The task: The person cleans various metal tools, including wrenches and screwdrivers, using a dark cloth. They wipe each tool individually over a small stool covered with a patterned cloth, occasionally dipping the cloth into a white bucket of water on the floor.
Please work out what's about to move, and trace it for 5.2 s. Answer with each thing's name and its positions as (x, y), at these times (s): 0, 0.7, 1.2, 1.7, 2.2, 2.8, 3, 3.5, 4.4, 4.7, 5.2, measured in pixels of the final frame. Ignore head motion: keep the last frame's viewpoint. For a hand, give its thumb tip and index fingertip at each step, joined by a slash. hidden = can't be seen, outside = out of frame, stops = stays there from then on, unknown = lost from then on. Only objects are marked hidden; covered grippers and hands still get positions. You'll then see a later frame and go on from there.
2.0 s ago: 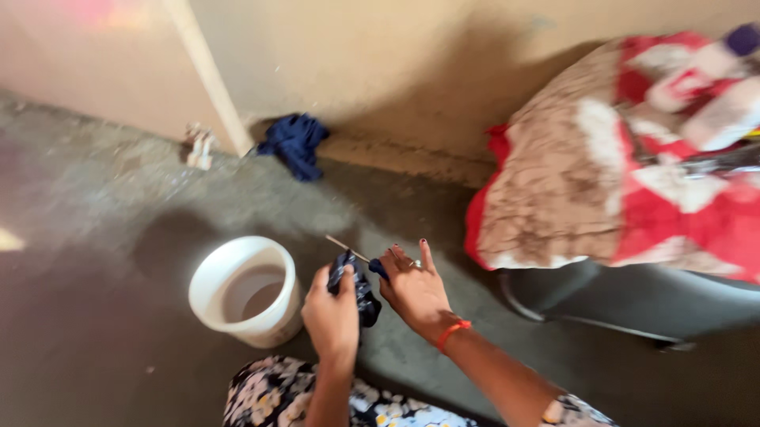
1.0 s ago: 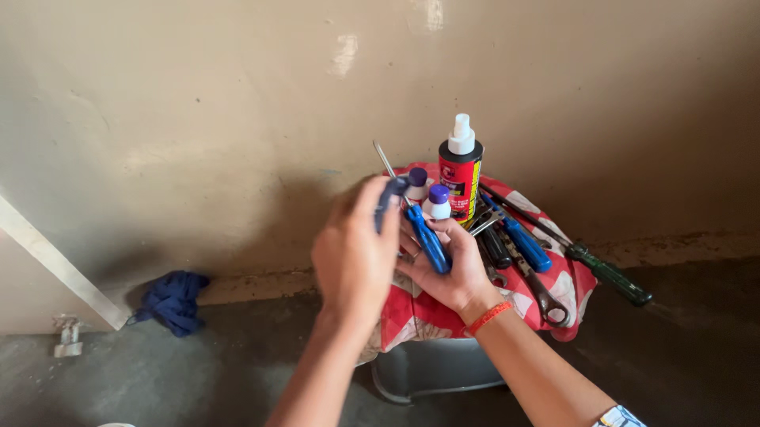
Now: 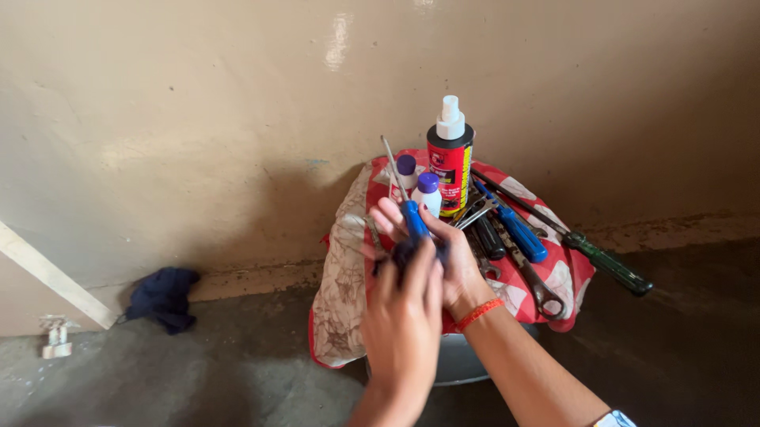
blue-handled screwdriver: (410, 208) (409, 210) (412, 214) (413, 208) (415, 203) (414, 204) (416, 211) (413, 210) (389, 224) (379, 233) (382, 239)
dark patterned wiping cloth: (410, 254) (397, 225) (413, 269) (395, 238) (403, 228) (411, 263) (405, 253) (408, 274) (357, 195) (334, 200) (332, 170)
left hand: (435, 258)/(425, 232) (418, 233)/(411, 214) (430, 271)/(419, 244) (422, 246)/(417, 225) (426, 229)/(418, 211) (433, 267)/(428, 247) (425, 255)/(417, 232) (432, 284)/(423, 265) (370, 195)/(364, 183) (358, 196)/(352, 184) (353, 176)/(348, 169)
right hand: (427, 208)/(399, 202) (421, 209)/(391, 206) (420, 207)/(393, 202) (426, 200)/(385, 200) (443, 196)/(397, 202) (428, 199)/(404, 211) (422, 200)/(412, 224) (423, 202)/(415, 227) (387, 260)/(368, 202) (379, 268)/(358, 216) (377, 269)/(368, 217)

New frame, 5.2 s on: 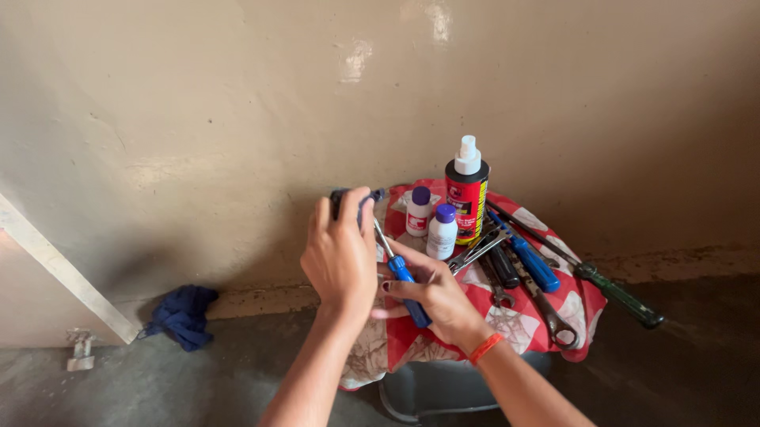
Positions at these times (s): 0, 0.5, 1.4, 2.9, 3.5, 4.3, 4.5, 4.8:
blue-handled screwdriver: (395, 262) (389, 269) (392, 277) (425, 293) (424, 282) (430, 282) stops
dark patterned wiping cloth: (353, 203) (358, 231) (364, 236) (396, 272) (408, 265) (415, 273) (422, 276) (422, 277)
left hand: (371, 209)/(367, 202) (376, 234)/(371, 226) (377, 239)/(373, 231) (383, 254)/(384, 245) (399, 263)/(407, 251) (378, 256)/(408, 257) (387, 259)/(404, 254) (393, 261)/(408, 258)
right hand: (390, 290)/(382, 242) (395, 282)/(381, 267) (392, 295)/(391, 275) (431, 307)/(432, 282) (425, 285)/(431, 263) (440, 291)/(445, 277) (450, 291)/(454, 288) (450, 284)/(445, 297)

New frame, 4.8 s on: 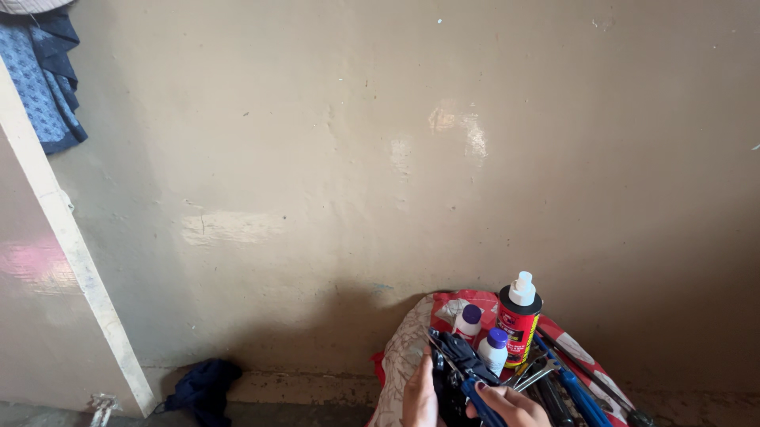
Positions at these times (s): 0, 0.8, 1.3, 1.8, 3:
blue-handled screwdriver: (467, 384) (480, 393) (472, 385) (466, 375) (479, 402)
right hand: (485, 388)/(479, 401) (483, 395)/(485, 391) (478, 391)/(483, 378) (480, 392)/(485, 381) (490, 398)/(490, 387)

